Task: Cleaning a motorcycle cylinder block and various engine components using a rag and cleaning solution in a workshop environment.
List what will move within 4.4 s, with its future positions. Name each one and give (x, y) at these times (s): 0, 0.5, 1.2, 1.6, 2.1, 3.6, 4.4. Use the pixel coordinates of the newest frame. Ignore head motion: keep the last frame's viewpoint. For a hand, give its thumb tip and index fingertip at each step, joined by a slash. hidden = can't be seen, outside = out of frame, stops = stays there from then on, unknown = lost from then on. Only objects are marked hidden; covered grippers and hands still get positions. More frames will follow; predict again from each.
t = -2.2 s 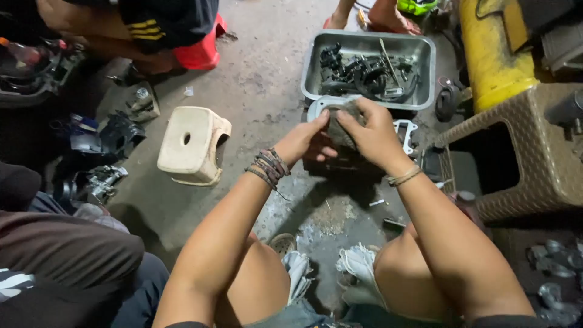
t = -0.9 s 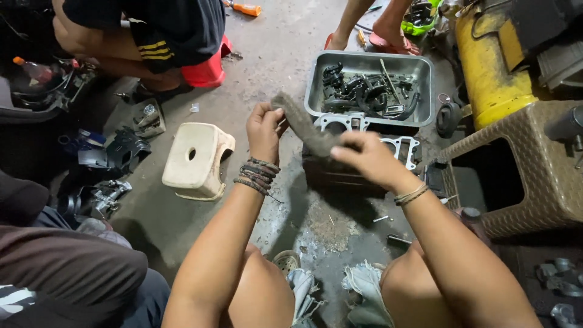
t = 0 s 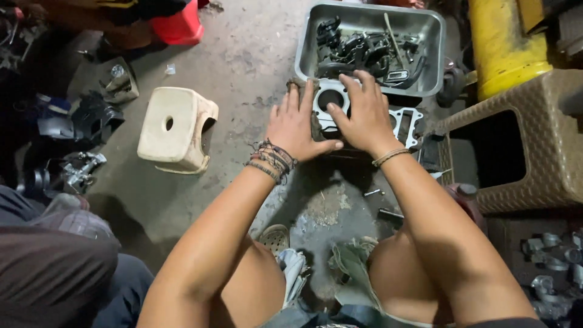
dirty grey rag: (295, 87) (299, 91) (308, 101) (308, 107) (310, 104) (385, 152) (367, 149)
left hand: (339, 146)/(307, 80) (332, 158)/(307, 88) (332, 173)/(309, 103) (336, 176)/(310, 107) (329, 167)/(311, 107) (327, 136)/(339, 85) (320, 135)/(320, 106)
right hand: (330, 108)/(343, 77) (329, 106)/(341, 78) (331, 108)/(344, 80) (334, 107)/(345, 81) (335, 107)/(347, 81) (392, 104)/(387, 106) (377, 113)/(371, 115)

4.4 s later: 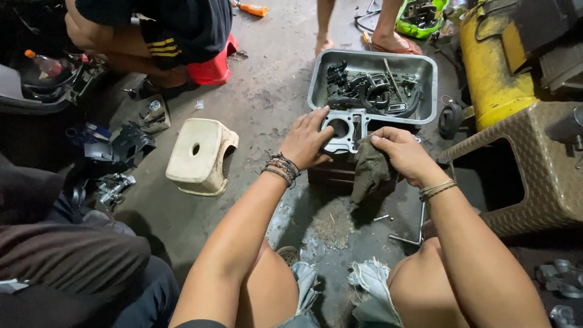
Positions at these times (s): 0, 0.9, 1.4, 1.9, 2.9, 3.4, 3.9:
dirty grey rag: (370, 170) (353, 149) (346, 168) (339, 184) hidden hidden hidden
metal cylinder block: (344, 131) (332, 139) (342, 126) stops
left hand: (326, 159)/(326, 132) (333, 167)/(315, 109) (332, 161)/(317, 116) stops
right hand: (378, 138)/(373, 140) (365, 110)/(364, 101) (303, 143)/(315, 105) (306, 131)/(324, 104) (301, 144)/(318, 112) (305, 141)/(321, 111) (304, 144)/(318, 116)

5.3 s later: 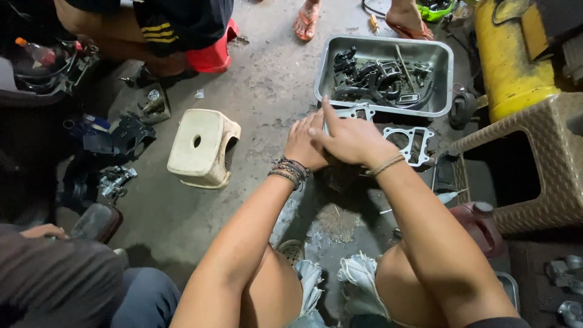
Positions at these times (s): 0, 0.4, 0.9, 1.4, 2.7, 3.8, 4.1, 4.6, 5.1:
dirty grey rag: (341, 178) (340, 178) (349, 161) (358, 142) (362, 138) (366, 131) (353, 142) (352, 164) (354, 161)
metal cylinder block: (351, 117) (350, 118) (345, 121) (342, 131) (344, 130) (344, 129) (340, 133) stops
right hand: (313, 131)/(328, 101) (311, 133)/(325, 105) (336, 142)/(326, 108) (379, 116)/(363, 75) (393, 97)/(389, 62) (389, 95)/(385, 65) (355, 115)/(343, 89) (352, 119)/(359, 100) (355, 114)/(357, 98)

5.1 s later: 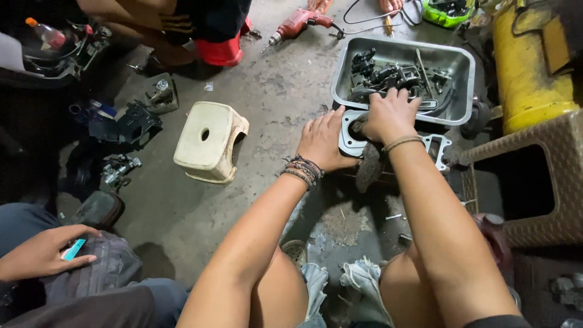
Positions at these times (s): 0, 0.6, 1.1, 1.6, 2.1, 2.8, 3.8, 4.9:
right hand: (374, 117)/(376, 101) (373, 125)/(378, 108) (367, 116)/(368, 114) (363, 132)/(369, 132) (373, 116)/(378, 100) (375, 109)/(380, 106) (371, 119)/(384, 112) (369, 115)/(377, 115)

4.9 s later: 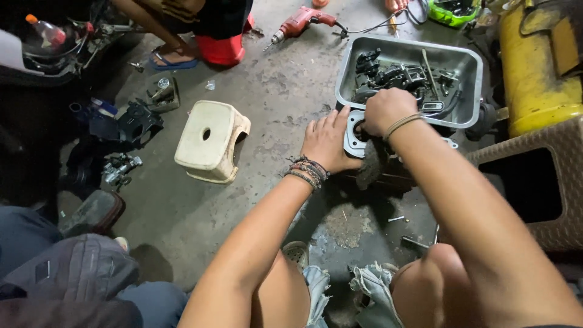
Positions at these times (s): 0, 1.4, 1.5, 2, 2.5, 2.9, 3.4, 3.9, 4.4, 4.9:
dirty grey rag: (372, 162) (365, 173) (370, 165) (366, 169) (367, 167) (370, 164) (366, 168) (370, 166) (372, 169) (359, 231)
metal cylinder block: (359, 133) (357, 135) (359, 134) (357, 134) (359, 135) (360, 134) (358, 135) (360, 135) (361, 134) (372, 133)
right hand: (373, 116)/(381, 116) (377, 115)/(385, 108) (378, 112)/(384, 106) (377, 114)/(384, 107) (378, 116)/(384, 110) (378, 119)/(383, 113) (378, 112)/(385, 103) (375, 117)/(379, 107) (374, 123)/(390, 109) (347, 211)/(353, 202)

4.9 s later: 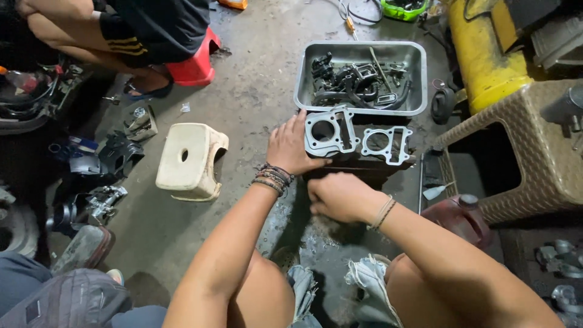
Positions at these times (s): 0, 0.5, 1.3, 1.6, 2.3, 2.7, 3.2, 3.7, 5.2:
dirty grey rag: (330, 228) (382, 212) (425, 188) (437, 199) (429, 197) (409, 176) (376, 119) (337, 129) (346, 146)
metal cylinder block: (330, 132) (336, 133) (309, 142) (318, 158) (326, 177) (333, 155) (340, 139) (334, 139) (330, 140)
left hand: (324, 160)/(304, 108) (342, 166)/(328, 102) (316, 165)/(303, 114) (317, 181)/(320, 129) (321, 203)/(334, 146) (336, 181)/(333, 122) (349, 161)/(332, 105) (344, 161)/(325, 104) (345, 162)/(309, 104)
right hand: (316, 211)/(321, 201) (365, 195)/(377, 190) (416, 168)/(434, 175) (431, 166)/(450, 179) (418, 166)/(429, 172) (402, 142)/(404, 152) (390, 97)/(392, 105) (328, 151)/(344, 142) (333, 145)/(330, 136)

